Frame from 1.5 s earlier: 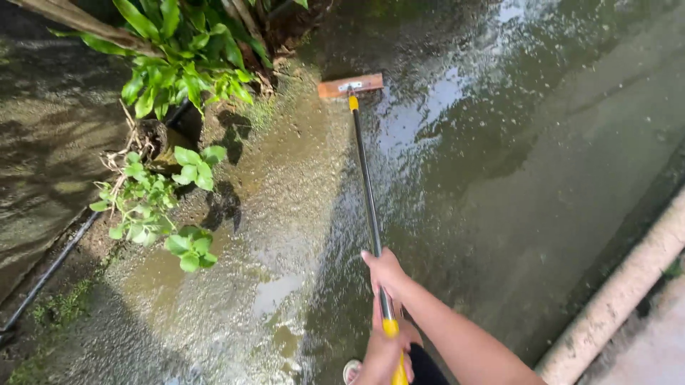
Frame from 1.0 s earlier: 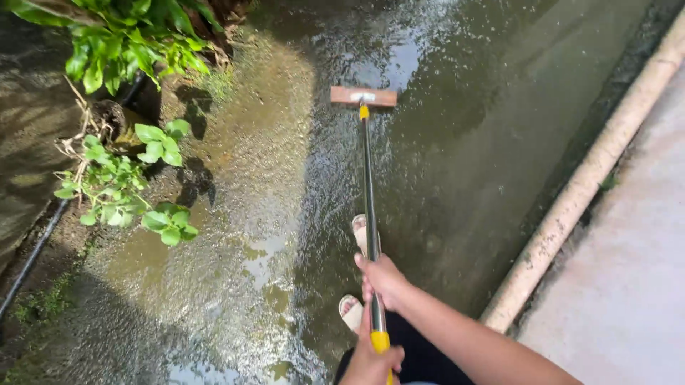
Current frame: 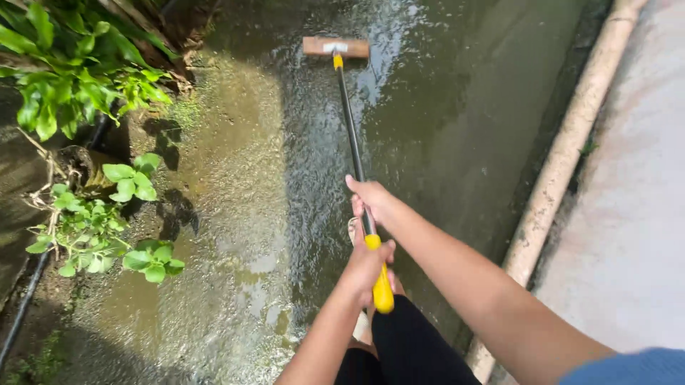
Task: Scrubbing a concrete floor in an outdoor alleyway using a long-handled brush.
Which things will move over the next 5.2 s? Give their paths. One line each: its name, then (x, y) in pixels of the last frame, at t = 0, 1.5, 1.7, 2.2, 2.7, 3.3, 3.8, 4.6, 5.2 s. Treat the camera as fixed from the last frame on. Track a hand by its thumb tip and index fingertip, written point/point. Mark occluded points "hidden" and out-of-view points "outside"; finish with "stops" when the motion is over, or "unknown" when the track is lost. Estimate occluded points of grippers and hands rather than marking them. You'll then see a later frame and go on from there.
long-handled scrub brush with yellow grip: (354, 148) (484, 213) (484, 217) (511, 47) outside (553, 117) (574, 311) (606, 225) (611, 318)
left hand: (394, 256)/(363, 221) (533, 349)/(478, 278) (506, 347)/(468, 303) (519, 107)/(502, 103) (534, 65)/(507, 58) (540, 184)/(513, 174) outside/(526, 338) (614, 319)/(563, 275) outside/(580, 331)
right hand: (349, 184)/(359, 201) (463, 233)/(457, 252) (458, 250)/(452, 268) (483, 82)/(477, 96) (541, 66)/(528, 76) (568, 235)/(589, 203) outside outside/(668, 384) outside

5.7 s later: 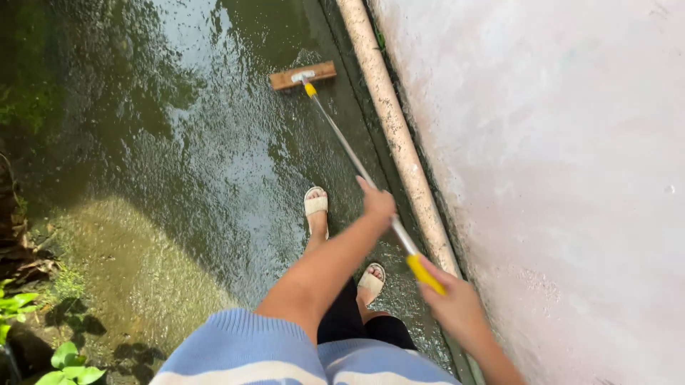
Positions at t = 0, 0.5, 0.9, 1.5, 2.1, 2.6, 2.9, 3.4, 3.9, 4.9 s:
long-handled scrub brush with yellow grip: (352, 155) (383, 191) (379, 225) (363, 171) (297, 19) (286, 7) outside (271, 49) outside outside
left hand: (388, 201)/(358, 188) (432, 228)/(393, 207) (417, 274)/(385, 257) (398, 215)/(370, 189) (328, 70)/(306, 51) (322, 48)/(296, 32) (311, 54)/(286, 41) (299, 69)/(271, 61) outside outside
right hand: (427, 295)/(429, 269) (497, 333)/(499, 309) outside/(478, 375) (446, 296)/(432, 298) (344, 101)/(342, 113) unknown

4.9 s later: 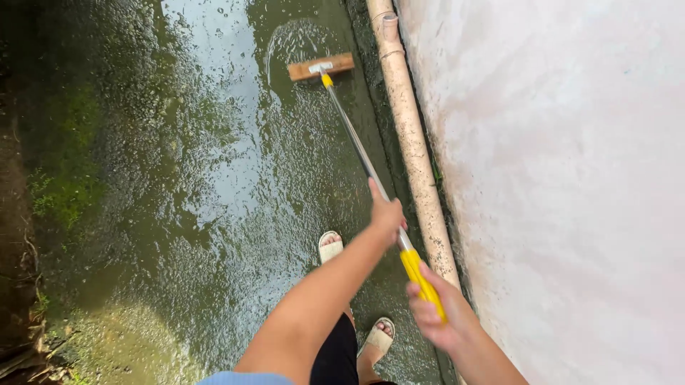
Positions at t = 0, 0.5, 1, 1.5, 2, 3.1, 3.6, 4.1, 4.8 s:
long-handled scrub brush with yellow grip: (360, 149) (387, 172) (384, 200) (382, 270) (355, 198) (305, 72) (298, 93) (283, 10) outside
left hand: (397, 202)/(366, 182) (418, 217)/(395, 198) (414, 255)/(383, 246) (385, 357)/(407, 354) (371, 311)/(385, 324) (322, 166)/(338, 174) unknown
right hand: (424, 268)/(414, 272) (465, 315)/(438, 309) (429, 354)/(431, 327) (379, 353)/(388, 340) (359, 303)/(373, 289) (304, 124)/(308, 130) (298, 140)/(306, 141) (287, 58)/(294, 58) (298, 9)/(302, 12)

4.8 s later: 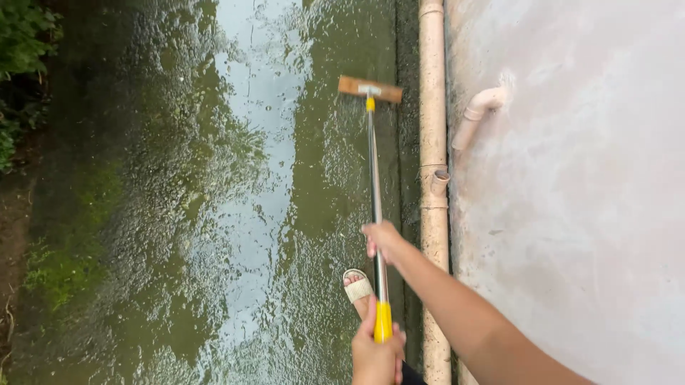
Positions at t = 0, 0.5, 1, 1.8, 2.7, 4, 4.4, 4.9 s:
long-handled scrub brush with yellow grip: (376, 190) (379, 265) (377, 178) (390, 82) (399, 124) outside outside (361, 86)
right hand: (362, 231)/(366, 236) (370, 308)/(375, 295) (369, 225)/(382, 208) (386, 117)/(395, 112) (384, 164)/(386, 165) (385, 40)/(398, 38) outside (355, 148)/(357, 142)

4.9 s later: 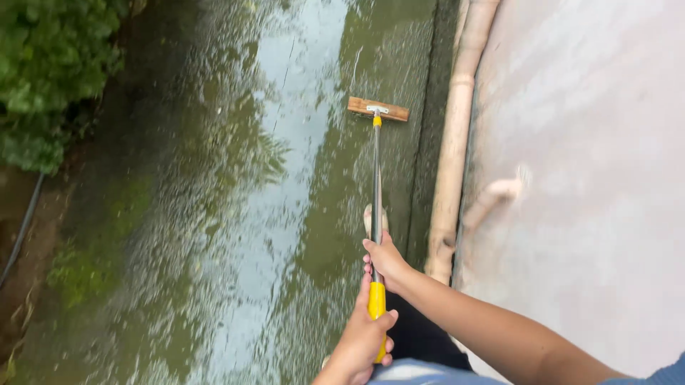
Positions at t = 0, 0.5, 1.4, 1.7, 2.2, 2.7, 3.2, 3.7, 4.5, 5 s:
long-handled scrub brush with yellow grip: (377, 192) (348, 288) (366, 58) (375, 60) (392, 78) (367, 134) (284, 358) (276, 236) (230, 217) outside
left hand: (394, 313)/(363, 274) outside/(337, 381) (388, 140)/(366, 115) (391, 150)/(371, 117) (413, 163)/(390, 115) (391, 229)/(366, 201) outside (308, 379)/(280, 330) (274, 341)/(251, 306) outside
right hand: (364, 241)/(367, 232) (339, 335)/(345, 313) (362, 114)/(365, 104) (367, 118)/(373, 110) (391, 125)/(403, 123) (360, 175)/(372, 161) outside/(300, 364) (287, 302)/(302, 266) (256, 274)/(267, 243) outside

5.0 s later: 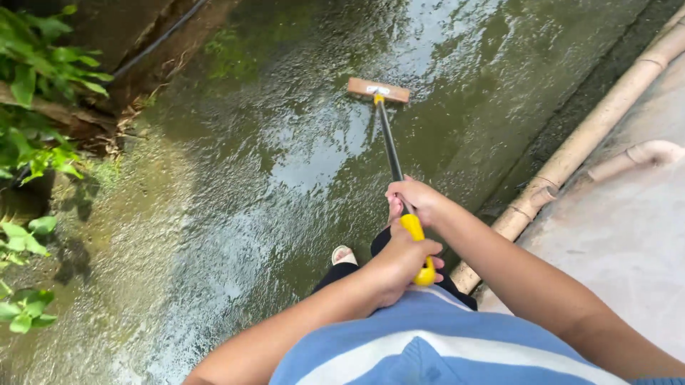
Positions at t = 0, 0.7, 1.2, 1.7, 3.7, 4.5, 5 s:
long-handled scrub brush with yellow grip: (391, 150) (354, 222) (344, 194) (307, 199) (236, 172) (246, 180) (313, 271)
left hand: (438, 246)/(419, 223) (378, 214)/(384, 221) (388, 209)/(384, 216) (353, 210)/(351, 217) (268, 184)/(265, 192) (301, 212)/(298, 218) (328, 294)/(343, 315)
right hand: (387, 195)/(396, 191) (441, 291)/(430, 279) (463, 283)/(457, 262) (437, 265)/(433, 246) unknown

